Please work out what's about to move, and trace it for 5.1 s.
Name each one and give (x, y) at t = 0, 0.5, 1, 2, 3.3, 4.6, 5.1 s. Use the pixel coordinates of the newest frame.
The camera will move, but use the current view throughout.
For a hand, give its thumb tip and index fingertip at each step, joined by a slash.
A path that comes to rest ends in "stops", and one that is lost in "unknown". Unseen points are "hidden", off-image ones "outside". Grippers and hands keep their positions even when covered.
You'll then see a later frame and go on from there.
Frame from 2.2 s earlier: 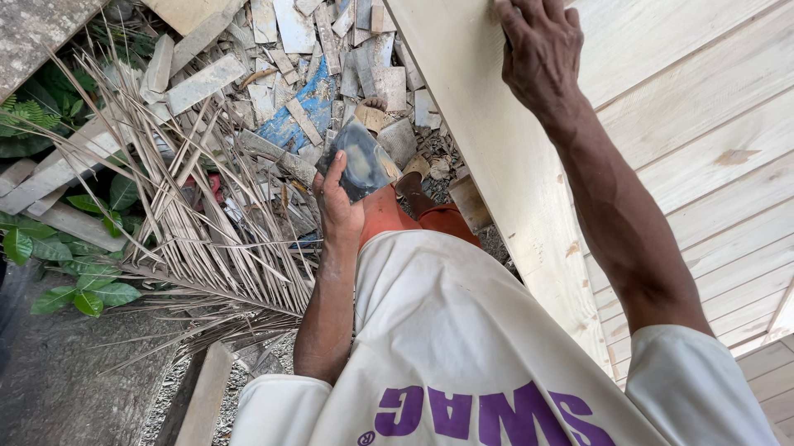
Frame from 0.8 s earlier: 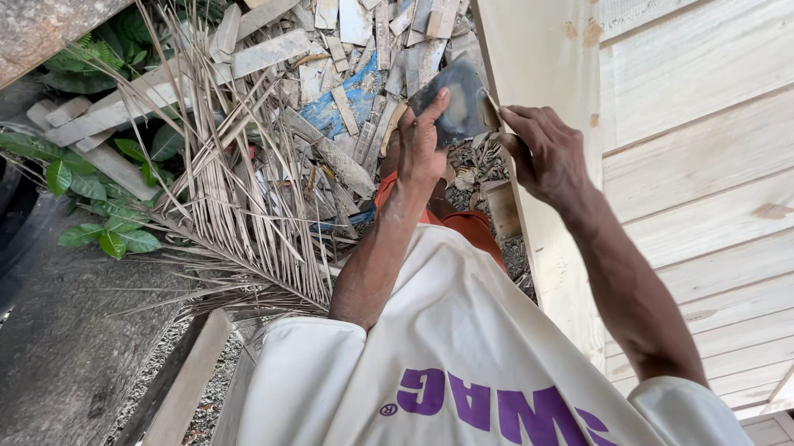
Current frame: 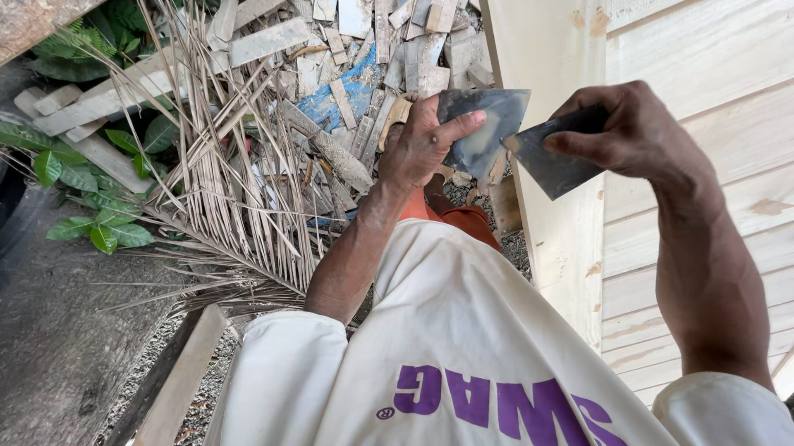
dark metal putty scraper: (481, 128) (464, 108) (487, 96) (397, 136) (395, 156) (571, 181) (616, 268)
dark metal putty scraper: (558, 151) (566, 152) (555, 135) outside hidden (600, 250) (620, 284)
left hand: (481, 119)/(472, 109) (448, 94)/(453, 86) (472, 87)/(480, 86) (381, 131)/(383, 128) (387, 158)/(386, 148) (584, 169)/(596, 157) (634, 261)/(637, 256)
right hand: (553, 146)/(555, 135) (562, 137)/(570, 134) (555, 145)/(563, 131) outside (605, 1)/outside (620, 226)/(617, 229) (667, 289)/(633, 263)

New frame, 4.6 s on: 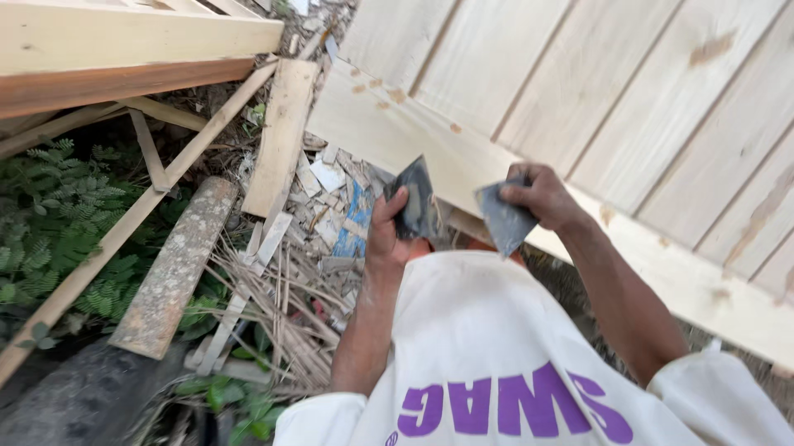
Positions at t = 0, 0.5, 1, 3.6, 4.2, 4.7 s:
dark metal putty scraper: (412, 198) (509, 224) (578, 254) (587, 244) (610, 221) (638, 185)
dark metal putty scraper: (506, 216) (532, 231) (605, 288) (718, 177) (706, 198) (657, 227)
left hand: (406, 188)/(419, 172) (513, 210)/(527, 202) (584, 237)/(590, 234) (582, 225)/(571, 235) (608, 207)/(602, 206) (638, 167)/(633, 168)
right hand: (496, 191)/(510, 192) (563, 210)/(546, 205) (625, 276)/(606, 250) (725, 184)/(719, 180) (714, 198)/(710, 195) (655, 244)/(661, 232)

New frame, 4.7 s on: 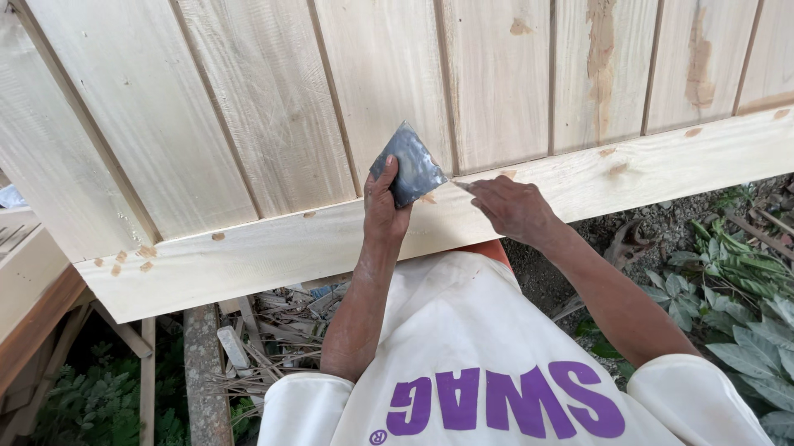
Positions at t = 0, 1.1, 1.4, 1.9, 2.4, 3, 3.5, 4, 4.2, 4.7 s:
dark metal putty scraper: (408, 167) (453, 191) (463, 200) (513, 236) (569, 244) (671, 252) (768, 267) outside outside outside
dark metal putty scraper: (465, 186) (490, 209) (509, 213) (556, 221) (605, 250) (670, 231) (764, 267) outside outside outside
left hand: (389, 157)/(396, 149) (448, 188)/(453, 182) (460, 194)/(465, 200) (518, 220)/(514, 220) (587, 228)/(582, 216) (704, 231)/(660, 230) outside/(749, 262) outside outside outside
right hand: (474, 204)/(472, 188) (494, 203)/(499, 194) (518, 206)/(521, 197) (567, 213)/(573, 202) (619, 247)/(624, 241) (677, 228)/(672, 224) (774, 262)/(765, 264) outside outside outside

